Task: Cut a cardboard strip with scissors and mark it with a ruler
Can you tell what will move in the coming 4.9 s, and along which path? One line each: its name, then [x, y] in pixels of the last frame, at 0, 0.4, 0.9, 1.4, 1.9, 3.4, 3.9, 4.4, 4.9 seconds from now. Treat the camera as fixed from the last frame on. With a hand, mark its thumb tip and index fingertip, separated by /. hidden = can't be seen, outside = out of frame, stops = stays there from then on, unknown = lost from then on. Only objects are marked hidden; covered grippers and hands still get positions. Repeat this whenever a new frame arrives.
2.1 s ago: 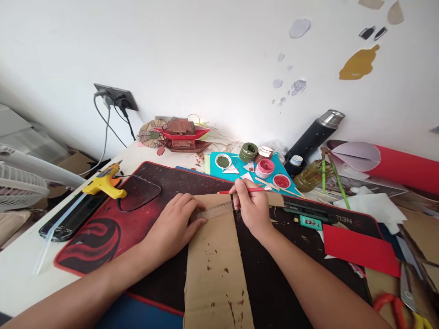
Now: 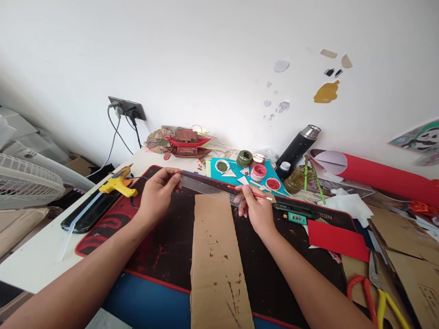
large brown cardboard piece: [218, 256] [218, 256] [218, 256] [218, 256] [218, 261] [217, 266] [218, 252] [222, 258] [224, 255]
clear plastic ruler: [208, 187] [208, 196] [236, 180] [236, 179] [235, 178] [231, 181] [231, 181] [212, 195] [238, 176]
red pencil: [252, 193] [247, 205] [268, 196] [269, 195] [268, 194] [266, 194] [264, 194] [246, 202] [264, 190]
left hand: [184, 174]/[181, 174] [188, 177]/[186, 176] [183, 172]/[182, 175] [189, 178]/[186, 182] [209, 210]/[207, 189] [203, 202]/[203, 193] [192, 188]/[193, 186] [192, 191]/[195, 192] [192, 191]/[195, 192]
right hand: [243, 182]/[235, 190] [231, 200]/[229, 202] [252, 187]/[250, 189] [254, 186]/[252, 187] [254, 186]/[252, 187] [252, 186]/[250, 189] [250, 187]/[248, 190] [232, 198]/[231, 202] [251, 182]/[249, 184]

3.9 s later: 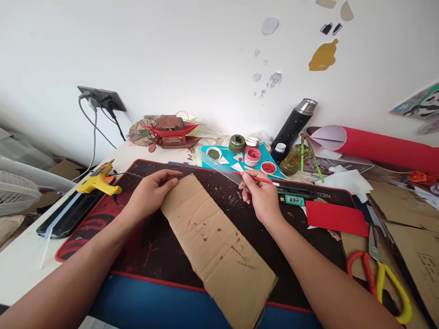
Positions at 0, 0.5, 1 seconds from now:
clear plastic ruler: [222, 168] [201, 185] [229, 162]
red pencil: [259, 178] [239, 188] [258, 174]
right hand: [242, 172]/[241, 176] [223, 186]/[224, 190] [243, 166]/[243, 170]

